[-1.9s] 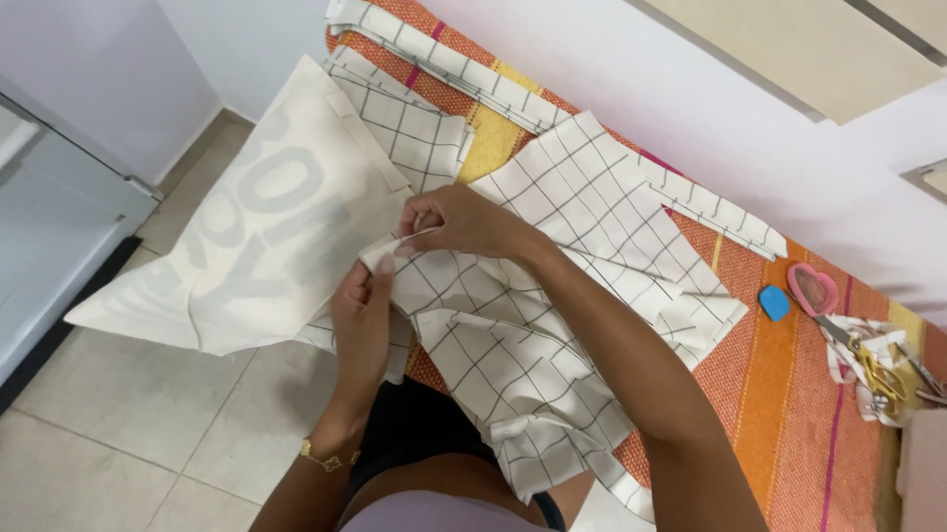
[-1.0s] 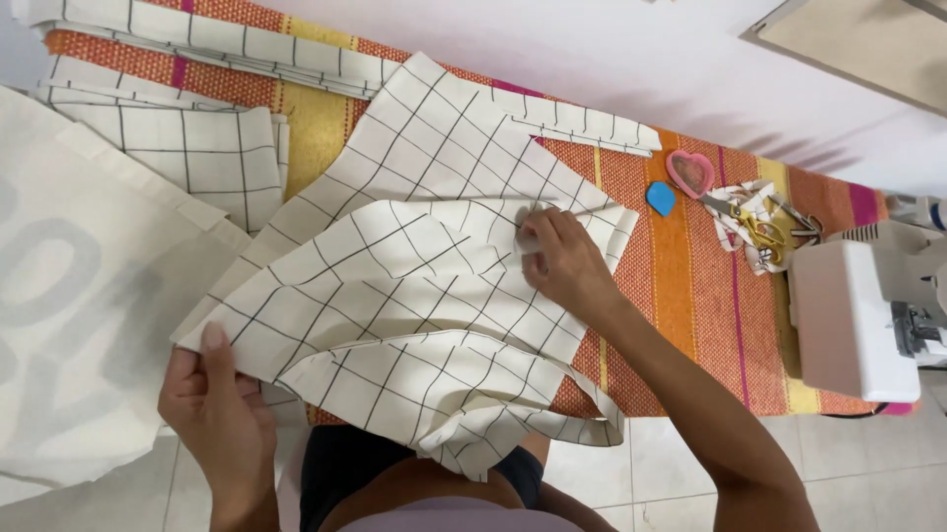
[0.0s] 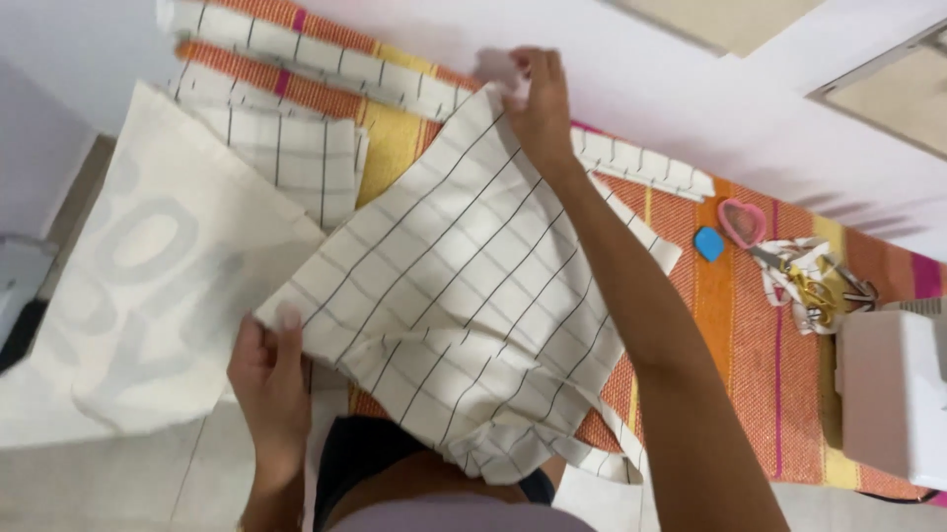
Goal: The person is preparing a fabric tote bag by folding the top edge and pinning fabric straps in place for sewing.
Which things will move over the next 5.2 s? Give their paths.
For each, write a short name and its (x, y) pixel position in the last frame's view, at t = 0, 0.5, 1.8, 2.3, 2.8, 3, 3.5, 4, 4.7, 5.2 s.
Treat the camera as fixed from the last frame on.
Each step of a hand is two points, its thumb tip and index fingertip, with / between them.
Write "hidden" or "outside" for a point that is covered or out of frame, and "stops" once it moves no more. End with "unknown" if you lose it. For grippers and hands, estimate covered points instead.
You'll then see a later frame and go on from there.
white grid-patterned tote bag fabric with straps: (466, 288) (483, 295) hidden hidden (614, 351) (574, 315) (555, 336) (523, 351) (521, 357) (513, 352)
left hand: (286, 311)/(296, 324) (282, 348)/(313, 314) unknown
right hand: (497, 101)/(505, 64) (540, 482)/(539, 478) unknown

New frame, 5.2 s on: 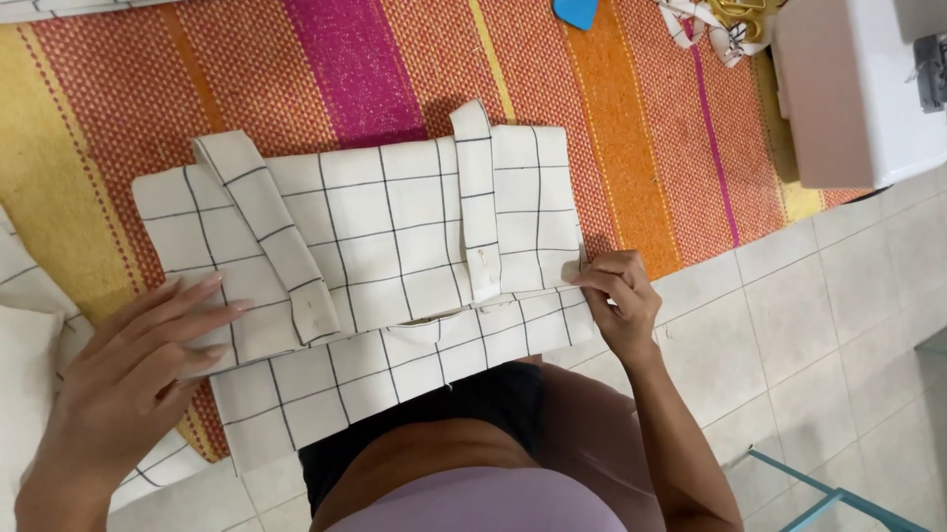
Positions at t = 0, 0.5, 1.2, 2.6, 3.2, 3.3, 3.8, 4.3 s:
left hand: (214, 345)/(210, 372) (128, 294)/(103, 304) (129, 278)/(98, 287) (151, 278)/(131, 266) (106, 363)/(184, 332) (113, 367)/(184, 333) (111, 355)/(158, 328) (120, 375)/(146, 335)
right hand: (574, 269)/(578, 277) (642, 213)/(647, 209) (627, 216)/(640, 176) (621, 207)/(636, 199) (608, 251)/(607, 259) (603, 261)/(601, 266) (602, 254)/(602, 236) (616, 264)/(623, 260)

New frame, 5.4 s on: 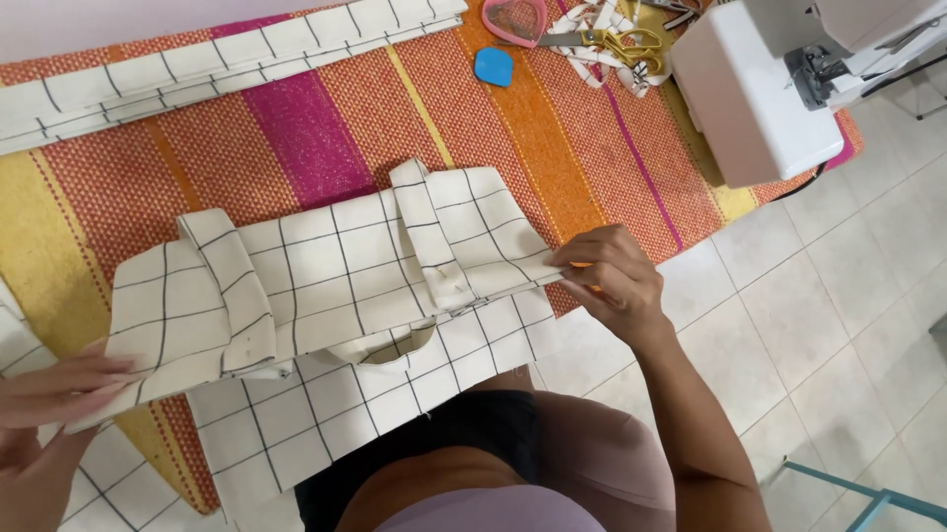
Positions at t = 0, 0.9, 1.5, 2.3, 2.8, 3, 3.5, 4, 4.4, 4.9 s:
white grid-patterned tote bag fabric with straps: (348, 310) (343, 318) (346, 318) (360, 314) (366, 311) (367, 312) (347, 350) (431, 488) (459, 455) (386, 314)
left hand: (121, 396)/(123, 389) (163, 447)/(175, 411) (181, 424)/(182, 412) (182, 422)/(179, 425) (182, 416)/(182, 414) (198, 417)/(191, 420) (45, 403)/(15, 407) unknown
right hand: (554, 276)/(573, 286) (530, 300)/(530, 294) (530, 308)/(537, 310) (527, 311)/(544, 320) (532, 299)/(542, 307) (530, 291)/(536, 304) (629, 237)/(649, 237) outside (765, 164)/(773, 179) (497, 161)/(511, 158)

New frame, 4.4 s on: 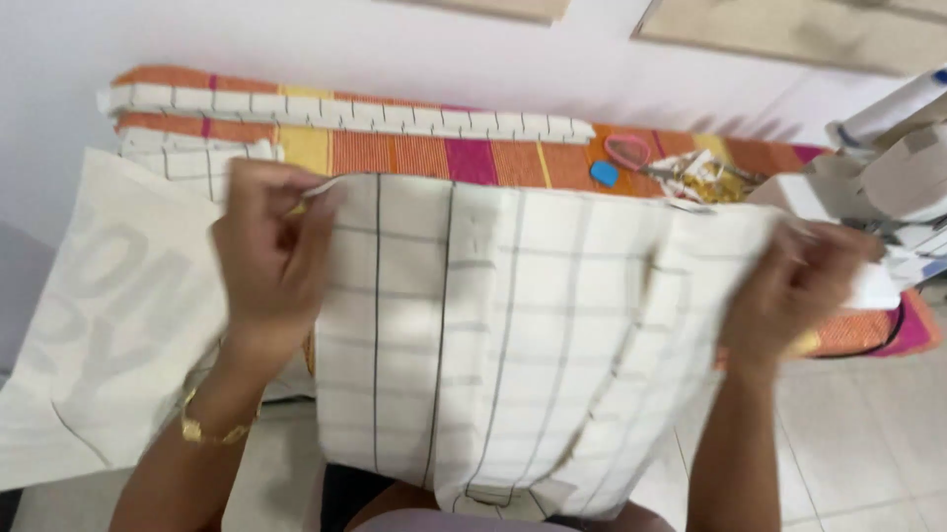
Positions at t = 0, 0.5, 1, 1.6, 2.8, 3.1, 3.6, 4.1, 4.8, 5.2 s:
white grid-patterned tote bag fabric with straps: (525, 340) (482, 287) (476, 276) (479, 278) (480, 272) (479, 287) (485, 288) (481, 290) (472, 273) (480, 276)
left hand: (334, 187)/(307, 194) (366, 225)/(365, 222) (370, 266)/(376, 269) (427, 244)/(428, 233) (423, 232)/(426, 222) (427, 240)/(431, 229) (422, 253)/(428, 239) (525, 247)/(528, 228) (530, 267)/(533, 268) (525, 263)/(533, 269)
right hand: (793, 232)/(797, 239) (592, 221)/(603, 222) (445, 246)/(441, 236) (441, 234)/(443, 223) (545, 222)/(558, 187) (541, 241)/(550, 221) (549, 244)/(554, 235) (542, 238)/(555, 223) (561, 264)/(568, 268) (555, 235)/(541, 236)

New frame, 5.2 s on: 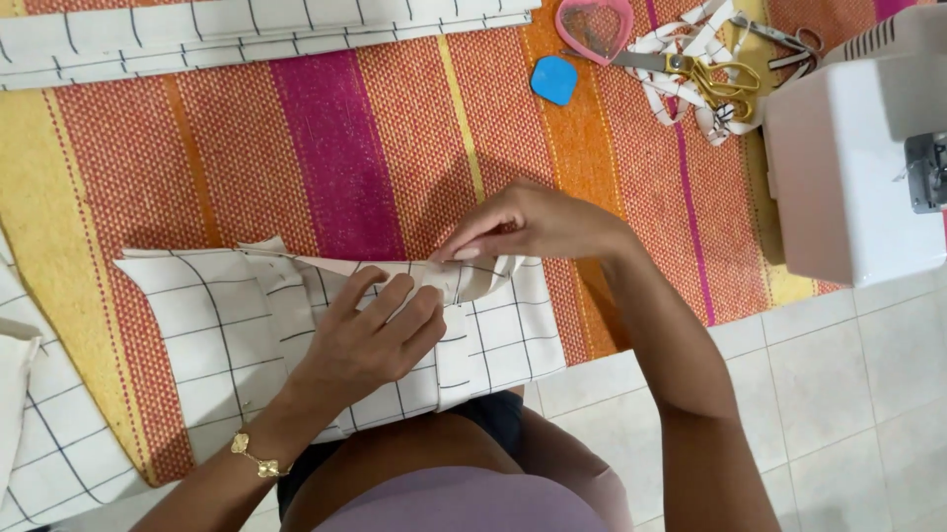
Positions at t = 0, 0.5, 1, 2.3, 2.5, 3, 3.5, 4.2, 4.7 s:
white grid-patterned tote bag fabric with straps: (355, 347) (356, 340) (359, 327) (355, 336) (355, 335) (356, 335) (360, 337) stops
left hand: (428, 293)/(438, 305) (439, 281)/(435, 290) (436, 259)/(437, 238) (440, 247)/(450, 242) (439, 240)/(451, 239) (438, 245)/(448, 244) stops
right hand: (463, 259)/(441, 265) (456, 269)/(438, 261) (476, 177)/(465, 170) (457, 267)/(459, 259) (454, 255)/(461, 245) (452, 251)/(464, 244) (467, 252)/(486, 240) (522, 245)/(541, 238) (528, 233)/(540, 238)

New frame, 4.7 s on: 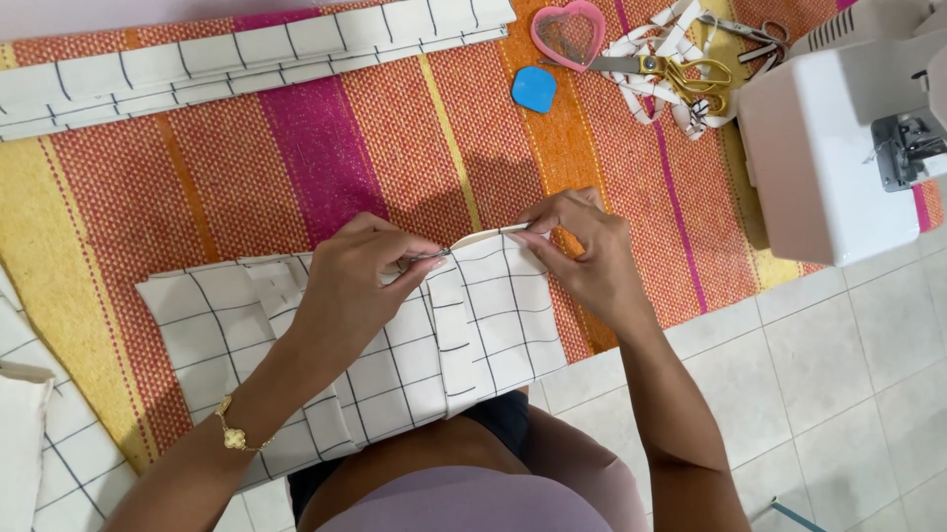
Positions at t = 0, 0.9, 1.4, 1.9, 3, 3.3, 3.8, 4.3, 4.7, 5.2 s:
white grid-patterned tote bag fabric with straps: (367, 352) (363, 354) (364, 356) (370, 352) (363, 347) (358, 341) (364, 338) (350, 335) stops
left hand: (434, 261)/(438, 250) (439, 259)/(439, 249) (438, 277)/(438, 271) (444, 259)/(445, 261) (280, 312)/(263, 265) (251, 295)/(248, 282) (245, 285)/(231, 274) (234, 297)/(198, 256) (225, 304)/(214, 283) (199, 293)/(192, 287)
right hand: (518, 237)/(530, 241) (504, 251)/(497, 225) (505, 237)/(511, 227) (442, 278)/(446, 244) (446, 239)/(446, 227) (436, 237)/(444, 220) (442, 225)/(446, 209) (444, 228)/(448, 210) stops

